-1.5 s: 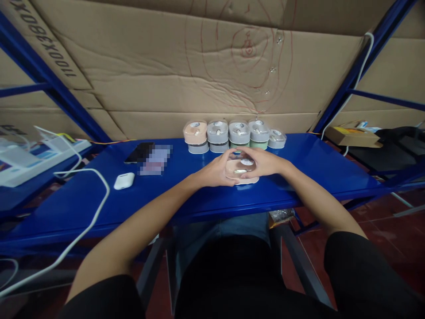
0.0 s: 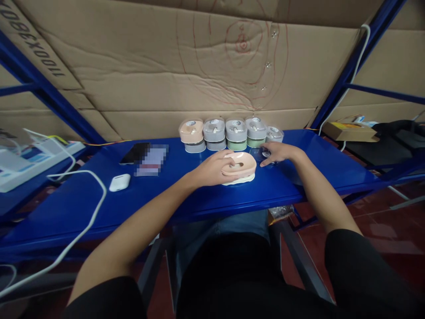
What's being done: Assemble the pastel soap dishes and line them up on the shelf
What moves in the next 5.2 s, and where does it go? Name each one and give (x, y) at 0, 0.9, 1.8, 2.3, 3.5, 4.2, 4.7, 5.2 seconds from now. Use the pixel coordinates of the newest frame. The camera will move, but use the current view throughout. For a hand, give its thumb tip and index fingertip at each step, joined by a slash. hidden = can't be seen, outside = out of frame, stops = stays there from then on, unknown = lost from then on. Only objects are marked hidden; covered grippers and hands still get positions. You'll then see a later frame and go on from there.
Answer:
peach soap dish tray: (239, 165) (240, 169) (291, 158) hidden hidden (262, 127) stops
clear lid of peach dish: (260, 154) (246, 154) (293, 155) hidden hidden (262, 122) stops
grey soap dish tray: (274, 136) (274, 136) (274, 136) (274, 136) hidden (261, 139) stops
grey soap dish tray: (256, 130) (256, 130) (256, 130) (256, 130) hidden (243, 131) stops
clear lid of grey dish: (256, 123) (256, 123) (256, 123) (256, 123) hidden (243, 125) stops
peach soap dish with lid: (191, 130) (191, 130) (191, 130) (191, 130) hidden (175, 132) stops
grey soap dish with lid: (195, 147) (195, 147) (195, 147) (195, 147) hidden (180, 149) stops
grey soap dish with lid: (214, 129) (214, 129) (214, 129) (214, 129) hidden (199, 132) stops
grey soap dish with lid: (216, 145) (216, 145) (216, 145) (216, 145) hidden (202, 147) stops
grey soap dish with lid: (236, 129) (236, 129) (236, 129) (236, 129) hidden (222, 131) stops
green soap dish with lid: (237, 145) (237, 145) (237, 145) (237, 145) hidden (221, 146) stops
green soap dish with lid: (256, 143) (256, 143) (256, 143) (256, 143) hidden (244, 144) stops
left hand: (237, 177)/(234, 168) (238, 185)/(234, 146) (236, 176)/(235, 152) (235, 176)/(236, 153) (235, 177)/(236, 155) (237, 172)/(239, 158) (259, 196)/(258, 191) (240, 160)/(235, 165)
right hand: (260, 167)/(255, 151) (246, 169)/(237, 147) (288, 167)/(291, 148) unknown

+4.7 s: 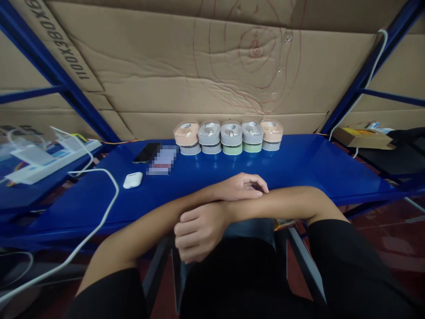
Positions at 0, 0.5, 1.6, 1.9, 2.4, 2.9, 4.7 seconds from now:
peach soap dish tray: (272, 132) (272, 132) (270, 118) (240, 154) (243, 165) (245, 169) hidden
clear lid of peach dish: (272, 127) (272, 127) (272, 113) (240, 149) (242, 159) (266, 153) (269, 161)
cream soap dish base: hidden hidden (269, 124) (240, 161) (248, 177) (244, 177) (244, 177)
left hand: (268, 200)/(266, 194) (249, 163)/(242, 168) (240, 158)/(234, 149) (236, 154)/(230, 146) (243, 179)/(238, 148) (242, 180)/(246, 170) unknown
right hand: (179, 263)/(190, 248) (232, 156)/(227, 144) (268, 129)/(276, 109) (245, 164)/(242, 145) (241, 175)/(233, 152) (262, 163)/(260, 154) (269, 140)/(276, 139)

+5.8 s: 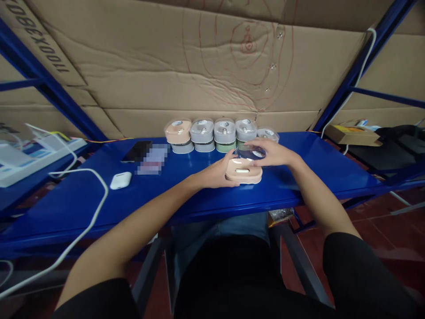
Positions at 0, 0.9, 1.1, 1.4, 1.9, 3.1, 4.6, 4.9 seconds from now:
peach soap dish tray: (244, 172) (241, 168) (240, 168) (240, 168) (238, 166) (205, 164) stops
clear lid of peach dish: (250, 152) (241, 163) (240, 163) (241, 164) (239, 162) (207, 158) stops
grey soap dish tray: (268, 137) (268, 137) (268, 137) (268, 137) (266, 138) (244, 175) (232, 141) (245, 163)
clear lid of grey dish: (268, 134) (268, 134) (268, 134) (268, 134) (266, 135) (251, 158) (263, 151) (263, 151)
left hand: (237, 185)/(239, 150) (238, 182)/(236, 155) (238, 181)/(236, 151) (238, 181)/(236, 153) (237, 178)/(242, 157) (242, 188)/(241, 148) (232, 158)/(230, 152) (240, 175)/(237, 170)
right hand: (250, 165)/(242, 147) (235, 178)/(227, 156) (234, 167)/(227, 154) (246, 140)/(242, 148) (259, 142)/(266, 132) (256, 179)/(237, 152) (260, 164)/(259, 148) (260, 164)/(259, 147)

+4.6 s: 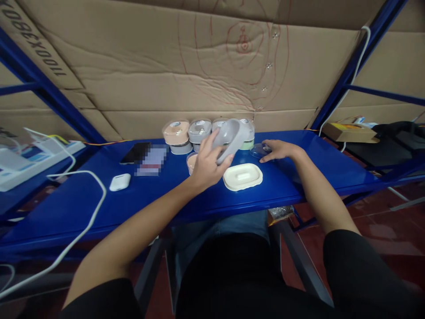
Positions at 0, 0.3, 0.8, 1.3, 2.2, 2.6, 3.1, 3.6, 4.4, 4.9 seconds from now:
peach soap dish tray: (193, 163) (193, 163) (193, 163) (193, 163) (193, 163) (193, 163) (193, 163) (193, 163) (207, 162) (215, 162)
clear lid of peach dish: (206, 158) (206, 158) (206, 158) (206, 158) (206, 158) (206, 158) (206, 158) (206, 158) (210, 157) (216, 156)
grey soap dish tray: (229, 141) (243, 162) (246, 172) (246, 172) (246, 173) (247, 174) (246, 174) (245, 170) (241, 166) (250, 154)
clear lid of grey dish: (261, 150) (262, 150) (261, 150) (260, 151) (261, 150) (262, 150) (262, 148) (246, 164) (242, 161) (250, 150)
cream soap dish base: (243, 177) (243, 177) (243, 177) (243, 177) (243, 177) (243, 177) (243, 177) (243, 181) (239, 176) (245, 165)
left hand: (231, 157)/(229, 152) (239, 174)/(236, 170) (243, 188)/(240, 177) (239, 186)/(248, 171) (237, 187)/(248, 174) (236, 187)/(247, 173) (241, 189)/(248, 165) (246, 189)/(234, 147) (224, 164)/(211, 146) (222, 174)/(214, 148)
right hand: (259, 163)/(258, 147) (259, 163)/(257, 146) (258, 163)/(256, 147) (259, 163)/(257, 146) (258, 163)/(258, 147) (258, 163)/(258, 146) (260, 162)/(258, 145) (254, 183)/(232, 158) (246, 179)/(231, 153) (252, 168)/(243, 138)

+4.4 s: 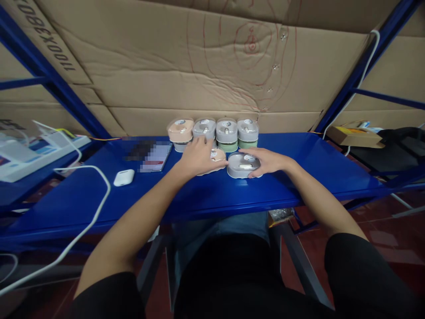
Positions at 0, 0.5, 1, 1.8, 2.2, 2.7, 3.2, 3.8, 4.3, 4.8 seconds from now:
peach soap dish tray: (211, 161) (219, 161) (244, 173) (244, 171) (250, 174) (290, 161) (268, 141) (266, 143) hidden hidden
grey soap dish tray: (243, 167) (252, 154) (248, 153) (244, 157) (249, 162) (296, 150) (271, 131) stops
clear lid of grey dish: (244, 161) (253, 150) (249, 147) (244, 152) (250, 156) (297, 145) (272, 126) (267, 126) stops
cream soap dish base: (243, 176) (250, 165) (245, 166) hidden hidden hidden hidden hidden hidden hidden
grey soap dish tray: (248, 132) (248, 132) (248, 132) (248, 132) (248, 132) (248, 132) (248, 132) (248, 132) (246, 131) (254, 120)
clear lid of grey dish: (248, 125) (248, 125) (248, 125) (248, 125) (248, 125) (248, 125) (248, 125) (248, 125) (246, 125) (256, 115)
left hand: (227, 164)/(214, 145) (224, 173)/(216, 147) (246, 179)/(244, 147) (246, 177)/(235, 147) (246, 181)/(239, 150) (242, 180)/(237, 154) (241, 182)/(238, 158) (241, 182)/(239, 161) (241, 182)/(238, 163) (241, 168)/(236, 149)
right hand: (248, 180)/(234, 152) (255, 169)/(246, 139) (249, 166)/(243, 136) (243, 175)/(241, 141) (250, 176)/(249, 149) (291, 157)/(299, 140) (266, 129)/(275, 122) (267, 123)/(280, 117) (247, 144)/(244, 126) (255, 132)/(259, 107)

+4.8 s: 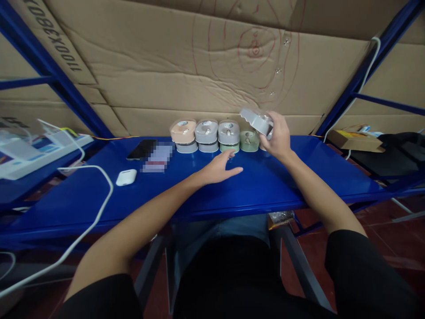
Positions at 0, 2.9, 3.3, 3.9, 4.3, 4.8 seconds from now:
grey soap dish tray: (256, 122) (243, 170) stops
clear lid of grey dish: (258, 118) (265, 155) (265, 155) (263, 148) (262, 144) (242, 164)
left hand: (242, 170)/(238, 151) (240, 181)/(238, 170) (237, 183)/(238, 168) (237, 181)/(239, 169) (237, 183)/(242, 158) (239, 185)/(235, 146)
right hand: (257, 134)/(261, 109) (261, 171)/(251, 150) (261, 171)/(252, 151) unknown

